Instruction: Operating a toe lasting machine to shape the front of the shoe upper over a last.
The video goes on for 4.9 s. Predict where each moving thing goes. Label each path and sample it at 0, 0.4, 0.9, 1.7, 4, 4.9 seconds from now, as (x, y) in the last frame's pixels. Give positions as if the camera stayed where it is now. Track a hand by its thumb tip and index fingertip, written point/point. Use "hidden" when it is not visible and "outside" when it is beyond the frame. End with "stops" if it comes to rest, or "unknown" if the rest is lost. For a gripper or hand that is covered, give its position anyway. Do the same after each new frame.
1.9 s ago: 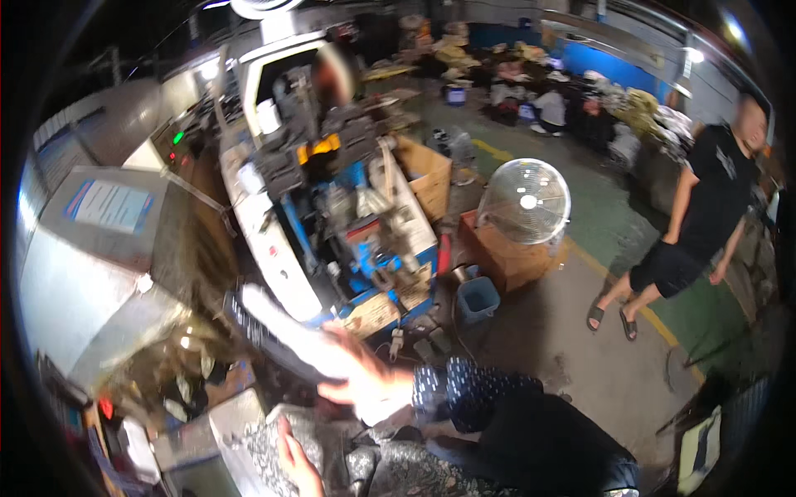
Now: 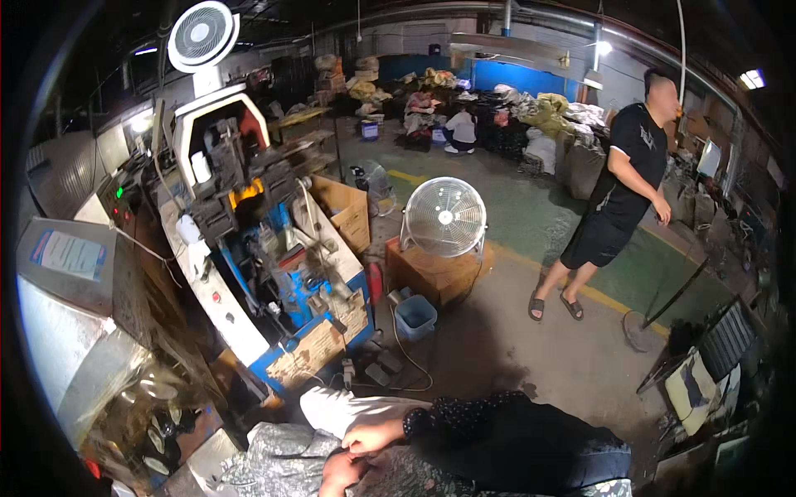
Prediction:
left hand: (367, 465)/(366, 458) (354, 455)/(362, 455) (354, 454)/(359, 450) (371, 463)/(365, 461) (355, 397)/(351, 389) (276, 339)/(269, 335)
right hand: (353, 453)/(348, 451) (348, 427)/(331, 397) (346, 427)/(330, 395) (365, 400)/(355, 374) (351, 381)/(345, 393) (368, 404)/(371, 367)

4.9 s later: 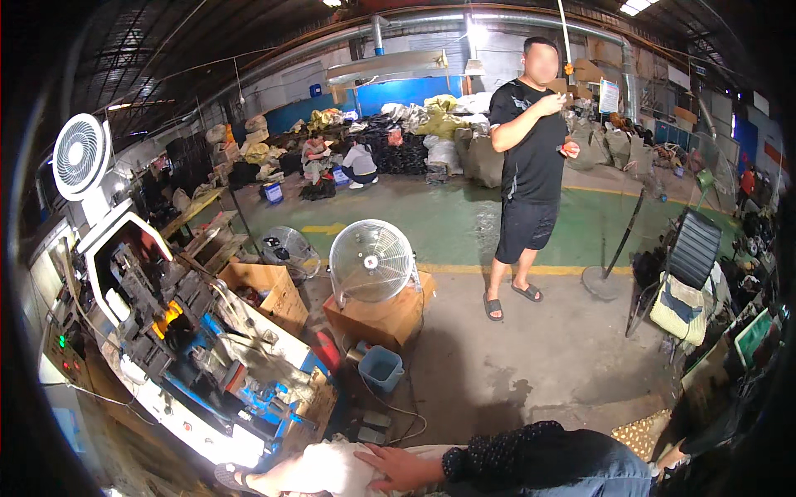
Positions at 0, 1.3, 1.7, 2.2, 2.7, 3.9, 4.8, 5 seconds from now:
left hand: (258, 460)/(250, 456) (286, 483)/(273, 476) (319, 473)/(304, 463) unknown
right hand: (373, 490)/(359, 454) (377, 491)/(359, 458) (371, 489)/(356, 455) (370, 490)/(356, 456) (371, 488)/(357, 453) (372, 489)/(358, 455) outside/(355, 472) outside/(353, 477)

